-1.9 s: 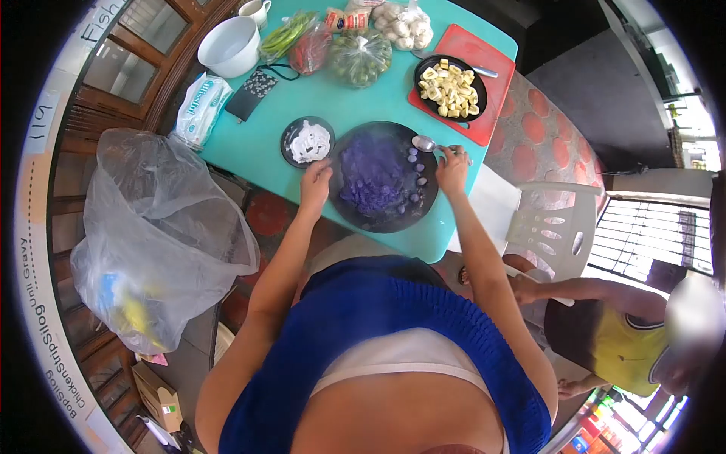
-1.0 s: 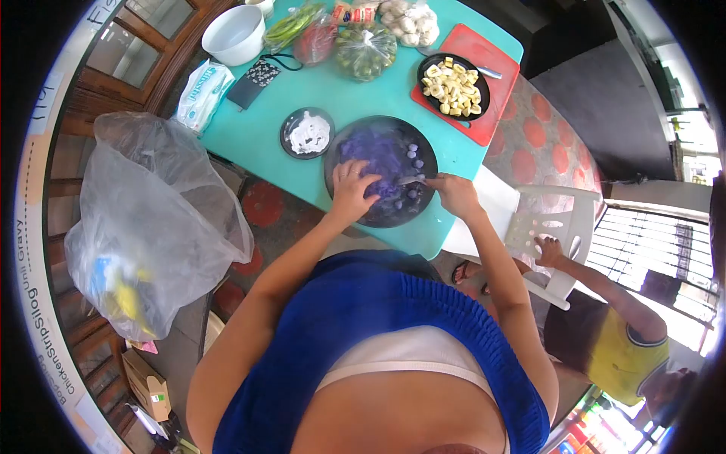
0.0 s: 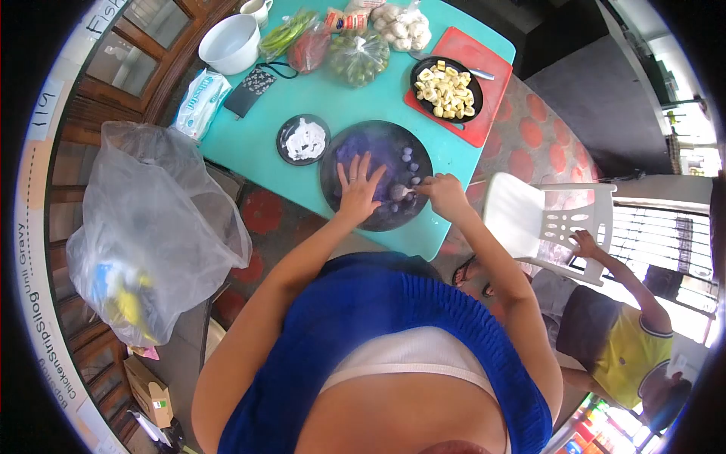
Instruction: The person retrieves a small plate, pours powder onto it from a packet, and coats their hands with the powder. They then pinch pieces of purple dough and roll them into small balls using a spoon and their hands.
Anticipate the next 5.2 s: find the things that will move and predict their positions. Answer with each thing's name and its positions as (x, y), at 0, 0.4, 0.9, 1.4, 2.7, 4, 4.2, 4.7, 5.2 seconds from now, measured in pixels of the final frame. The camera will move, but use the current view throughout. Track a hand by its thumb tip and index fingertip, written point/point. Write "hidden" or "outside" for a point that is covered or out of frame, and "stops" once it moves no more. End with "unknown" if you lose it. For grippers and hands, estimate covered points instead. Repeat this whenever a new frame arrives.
metal spoon: (414, 191) (429, 188) (427, 188) (436, 149) stops
left hand: (379, 200)/(385, 164) (393, 197)/(396, 168) (388, 162)/(389, 155) (351, 152)/(352, 148) (303, 130)/(298, 125) (302, 131)/(300, 126) (322, 130)/(323, 125) (406, 184)/(412, 174) (380, 136)/(408, 139)
right hand: (431, 192)/(418, 187) (444, 196)/(436, 187) (442, 193)/(433, 184) (448, 156)/(444, 144) (457, 213)/(468, 201) (426, 189)/(430, 171) (393, 162)/(386, 161) (417, 153)/(405, 154) (396, 149)/(405, 131)

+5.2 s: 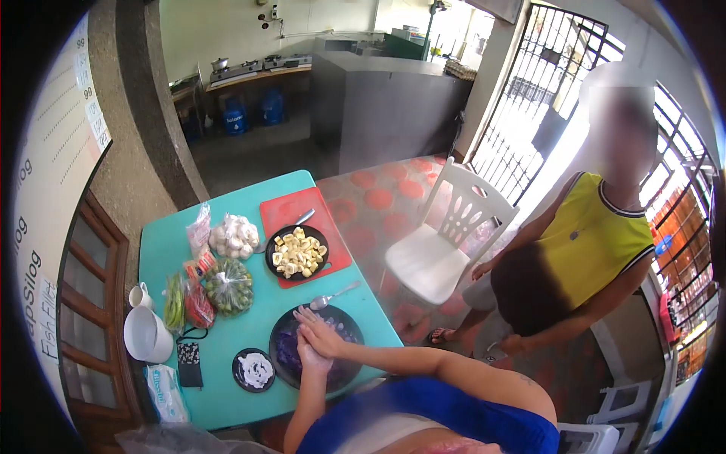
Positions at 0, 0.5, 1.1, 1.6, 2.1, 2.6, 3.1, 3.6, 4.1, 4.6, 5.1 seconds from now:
small piece of purple dough: hidden hidden hidden (307, 348) (248, 369) (263, 366) hidden hidden hidden hidden hidden
left hand: (290, 326)/(306, 312) (285, 326)/(301, 309) (307, 326)/(330, 309) (283, 331)/(295, 330) (237, 355)/(238, 353) (249, 342)/(264, 350) (357, 315)/(371, 298) (359, 309)/(367, 284) (349, 299)/(378, 282) (341, 308)/(372, 292) (349, 308)/(391, 296)
right hand: (303, 326)/(297, 311) (298, 337)/(293, 314) (307, 332)/(304, 304) (323, 286)/(307, 278) (344, 298)/(329, 293) (341, 316)/(328, 312) (355, 333)/(344, 306) (375, 319)/(365, 292) (348, 316)/(340, 283) (336, 345)/(331, 309) (348, 323)/(348, 290)

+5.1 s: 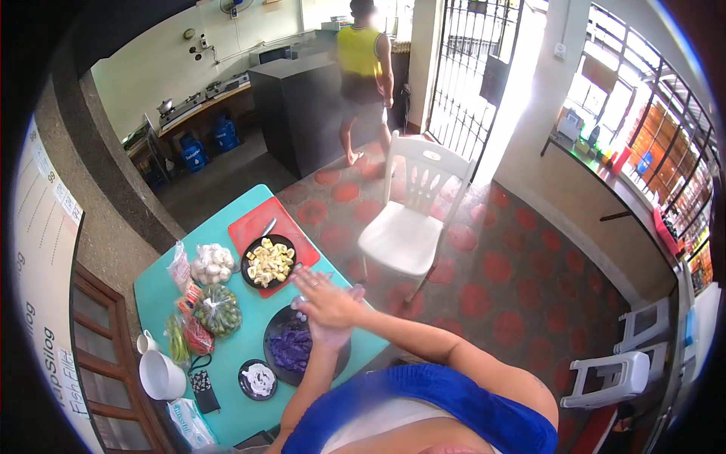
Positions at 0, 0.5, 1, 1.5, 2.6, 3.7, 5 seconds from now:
left hand: (305, 296)/(340, 276) (314, 294)/(333, 274) (296, 315)/(310, 323) (288, 309)/(319, 302) (317, 293)/(339, 280) (297, 294)/(329, 273) (290, 310)/(301, 290)
right hand: (304, 310)/(298, 281) (309, 299)/(298, 273) (308, 288)/(303, 266) (326, 330)/(316, 322) (311, 320)/(297, 293) (299, 317)/(285, 283) (285, 316)/(274, 288)

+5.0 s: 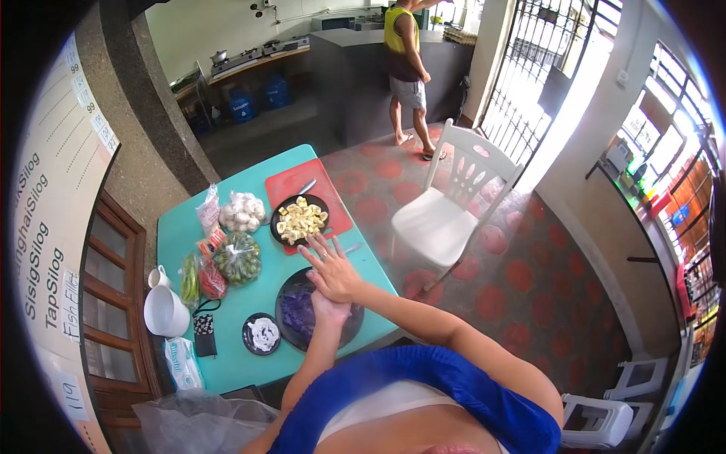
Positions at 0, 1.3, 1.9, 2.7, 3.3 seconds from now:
small piece of purple dough: hidden (322, 285) (332, 275) (342, 271) (340, 273)
left hand: (313, 270)/(329, 253) (299, 270)/(324, 262) (323, 271)/(327, 265) (335, 269)/(337, 261) (329, 274)/(330, 259)
right hand: (308, 275)/(303, 245) (335, 297)/(327, 288) (339, 276)/(332, 261) (345, 278)/(336, 255) (344, 277)/(339, 261)

